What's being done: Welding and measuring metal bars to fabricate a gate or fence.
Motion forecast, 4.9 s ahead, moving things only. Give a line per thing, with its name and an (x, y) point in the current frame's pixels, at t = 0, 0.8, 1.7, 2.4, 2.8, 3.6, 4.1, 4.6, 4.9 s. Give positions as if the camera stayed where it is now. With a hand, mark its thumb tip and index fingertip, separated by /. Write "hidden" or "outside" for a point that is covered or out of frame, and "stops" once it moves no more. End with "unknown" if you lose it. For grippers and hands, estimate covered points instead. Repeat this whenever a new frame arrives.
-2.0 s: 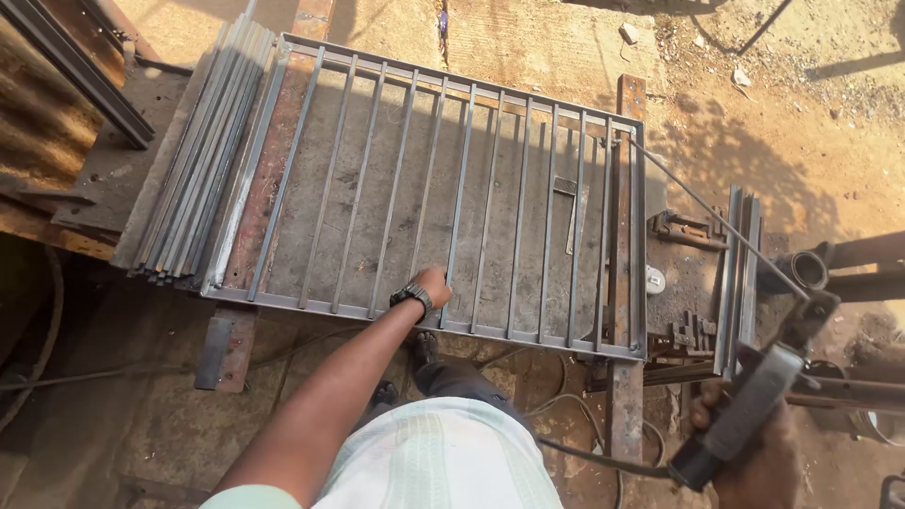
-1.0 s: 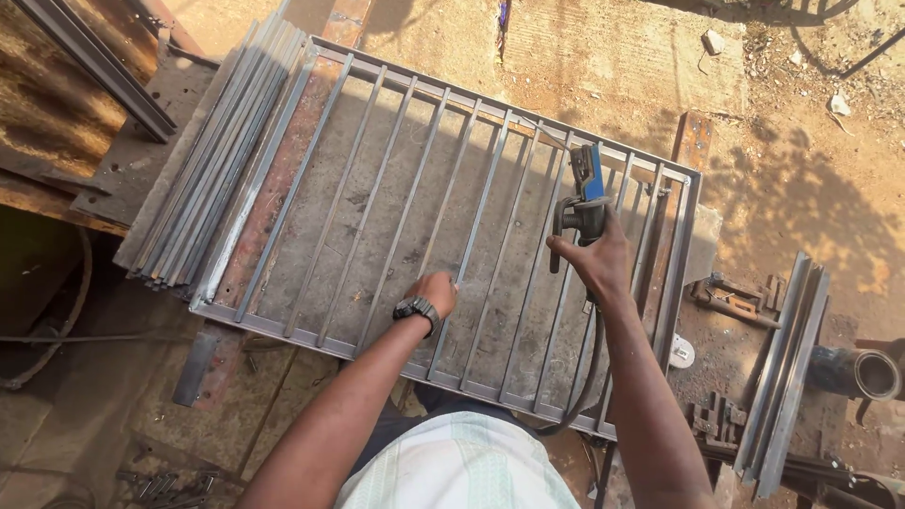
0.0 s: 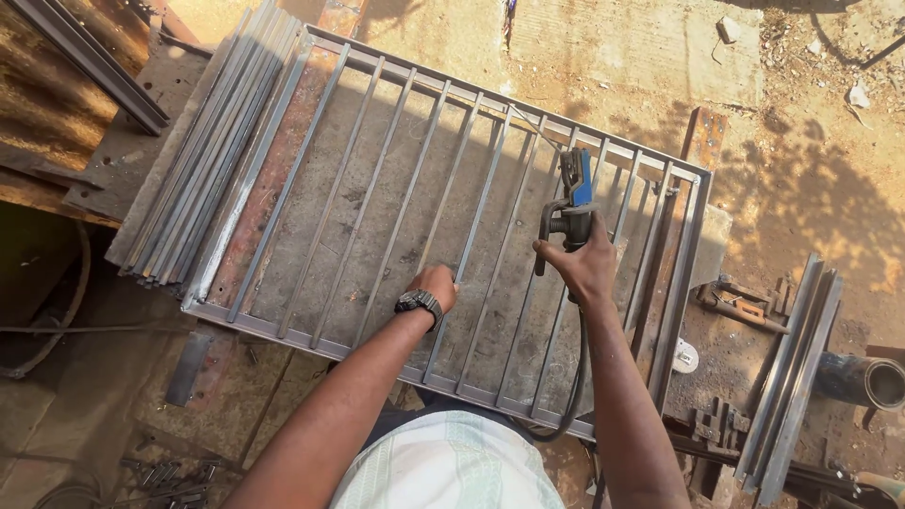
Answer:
welding electrode holder: (573, 212) (572, 212) (572, 212) (570, 212) (635, 241) (683, 449) (666, 436) (664, 421) (662, 420)
left hand: (455, 287)/(448, 288) (457, 287)/(451, 285) (456, 287)/(448, 285) (458, 285)/(449, 285) (458, 285)/(451, 284) (472, 260)/(466, 253) (470, 258)/(465, 251) (464, 257)/(465, 250) (463, 255)/(465, 250)
right hand: (542, 246)/(574, 220) (536, 243)/(575, 213) (537, 244)/(576, 218) (534, 245)/(575, 213) (583, 279)/(636, 249) (679, 496)/(678, 438) (660, 474)/(672, 430) (667, 463)/(670, 412) (663, 458)/(667, 409)

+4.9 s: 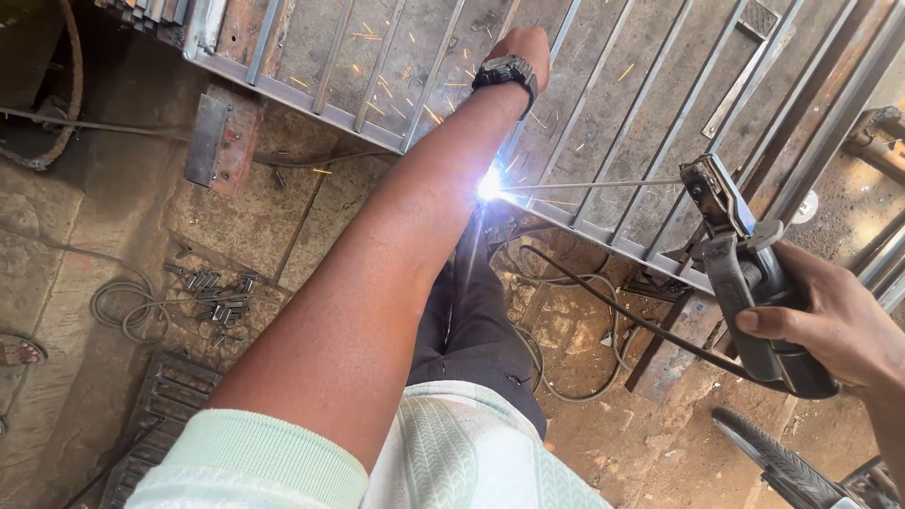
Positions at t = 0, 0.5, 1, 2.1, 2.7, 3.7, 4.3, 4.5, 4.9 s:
welding electrode holder: (752, 283) (749, 281) (739, 288) (742, 283) (784, 295) (691, 367) (714, 363) (715, 353) (715, 353)
tape measure: (805, 208) (805, 208) (805, 208) (805, 208) (805, 208) (805, 208) (805, 208) (805, 208) (868, 176)
square steel bar: (556, 45) (554, 41) (557, 38) (554, 33) (547, 36) outside stops
left hand: (530, 58)/(533, 51) (528, 56)/(531, 49) (529, 57)/(531, 47) (535, 52)/(531, 41) (534, 58)/(523, 47) (546, 119)/(546, 86) unknown
right hand: (746, 322)/(756, 272) (738, 320)/(756, 268) (719, 329)/(743, 296) (720, 318)/(743, 286) (725, 337)/(742, 290) (702, 353)/(689, 343) (692, 317)/(675, 321) (771, 280)/(774, 289) (810, 173)/(841, 169)

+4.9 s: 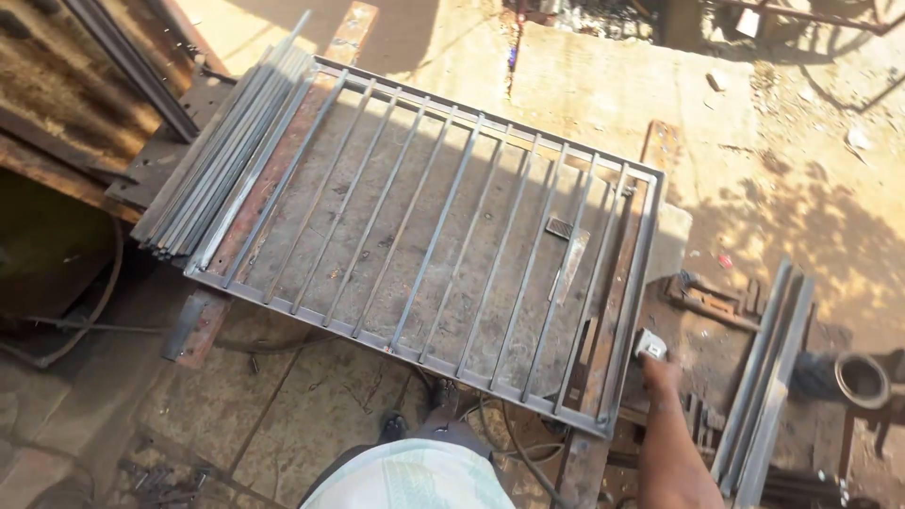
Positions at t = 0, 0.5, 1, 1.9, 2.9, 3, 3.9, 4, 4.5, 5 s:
tape measure: (651, 346) (677, 348) (381, 373) (427, 415) (413, 342) (406, 335) (401, 315) (382, 300) (317, 264) (318, 264)
square steel bar: (345, 204) (345, 204) (345, 204) (345, 204) (327, 236) (332, 241) (339, 223) (344, 219) (334, 202) (328, 216)
right hand: (640, 351)/(665, 348) (661, 345)/(688, 357) (381, 377)/(393, 353) (481, 425)/(495, 409) (451, 365)/(455, 354) (444, 360)/(447, 349) (439, 338)/(443, 333) (426, 321)/(428, 316) (351, 285)/(356, 280) (350, 287)/(356, 283)

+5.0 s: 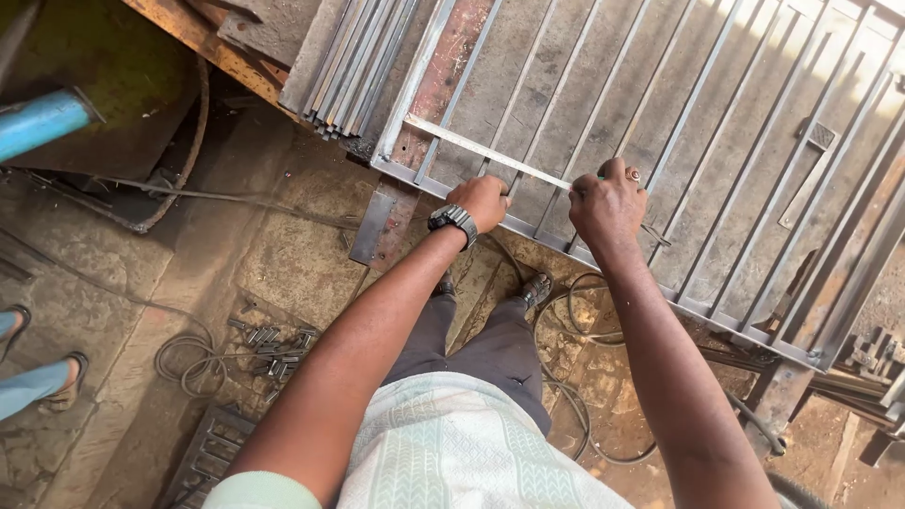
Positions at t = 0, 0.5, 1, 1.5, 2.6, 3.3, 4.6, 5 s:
tape measure: (594, 187) (594, 183) (596, 183) (723, 176) (839, 20) outside outside (828, 168)
square steel bar: (516, 85) (516, 78) (519, 74) (563, 67) (528, 121) (531, 134) (528, 141) (497, 143)
left hand: (510, 201)/(507, 195) (515, 206)/(502, 195) (514, 203)/(503, 193) (526, 194)/(507, 179) (616, 24)/(608, 11) (608, 25)/(601, 13) (615, 35)/(598, 17) (587, 130)/(580, 87)
right hand: (572, 196)/(577, 191) (572, 195)/(577, 190) (573, 194)/(577, 191) (694, 174)/(702, 168) (807, 29)/(818, 21) outside outside (790, 171)/(799, 157)

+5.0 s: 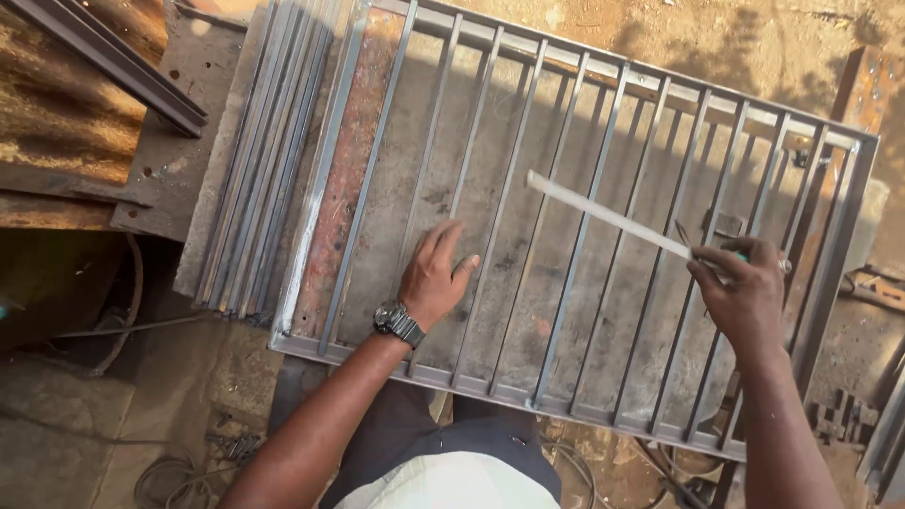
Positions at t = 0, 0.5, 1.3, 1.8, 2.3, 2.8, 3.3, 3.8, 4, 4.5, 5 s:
tape measure: (727, 260) (695, 422) (690, 431) (698, 444) (657, 424) (656, 422) (654, 425) (651, 418) (622, 408) (607, 404) (612, 413)
square steel bar: (455, 201) (455, 201) (455, 201) (455, 201) (455, 201) (455, 201) (455, 201) (455, 201) (455, 201) (430, 277) (351, 414)
square steel bar: (417, 187) (417, 187) (417, 187) (417, 187) (417, 187) (417, 187) (417, 187) (417, 187) (417, 187) (417, 187) (397, 255)
left hand: (473, 258)/(456, 219) (483, 368)/(479, 344) (495, 372)/(488, 369) (496, 375)/(491, 363) (458, 361)/(453, 354) (460, 359)/(456, 353) (462, 358)/(457, 350) (417, 340)/(420, 329) (397, 345)/(397, 334) (403, 365)/(403, 348) (382, 371)/(378, 352)
right hand: (691, 264)/(698, 249) (670, 421)/(673, 414) (663, 432)/(667, 427) (672, 442)/(675, 438) (631, 424)/(636, 420) (628, 421)/(633, 418) (627, 424)/(632, 421) (621, 416)/(627, 412) (598, 411)/(601, 402) (581, 408)/(585, 398) (586, 413)/(590, 407)

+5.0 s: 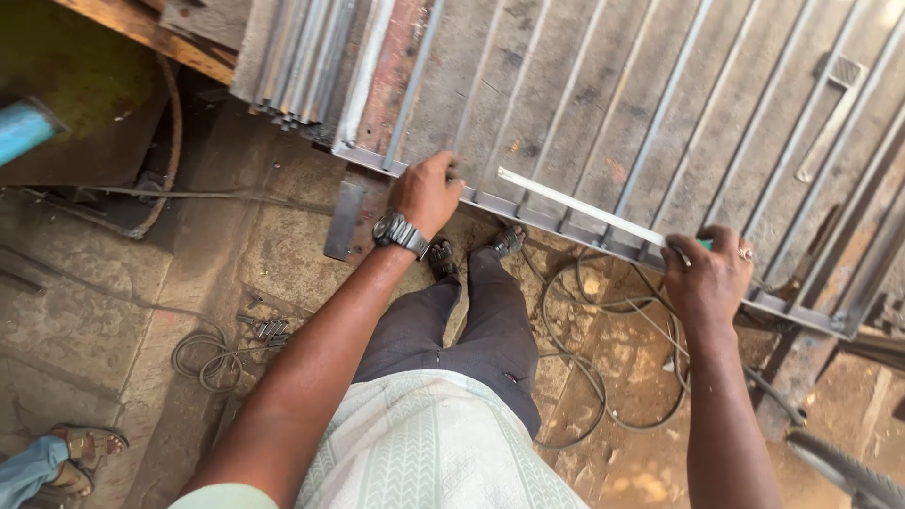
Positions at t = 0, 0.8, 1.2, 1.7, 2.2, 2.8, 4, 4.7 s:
tape measure: (696, 249) (664, 233) (665, 234) (658, 231) (656, 230) (660, 223) (625, 209) (572, 194)
square steel bar: (477, 78) (486, 43) (489, 48) (478, 76) (481, 73) (473, 52) stops
left hand: (460, 182)/(457, 164) (460, 182)/(446, 172) (460, 179)/(447, 168) (456, 180)/(445, 174) (457, 180)/(445, 172) (425, 172)/(406, 155) (411, 171)/(403, 166) (410, 167)/(403, 163)
right hand: (665, 251)/(671, 245) (639, 240)/(644, 228) (639, 241)/(644, 230) (630, 239)/(637, 230) (629, 239)/(634, 229) (632, 228)/(637, 220) (597, 217)/(604, 209) (547, 203)/(553, 194)

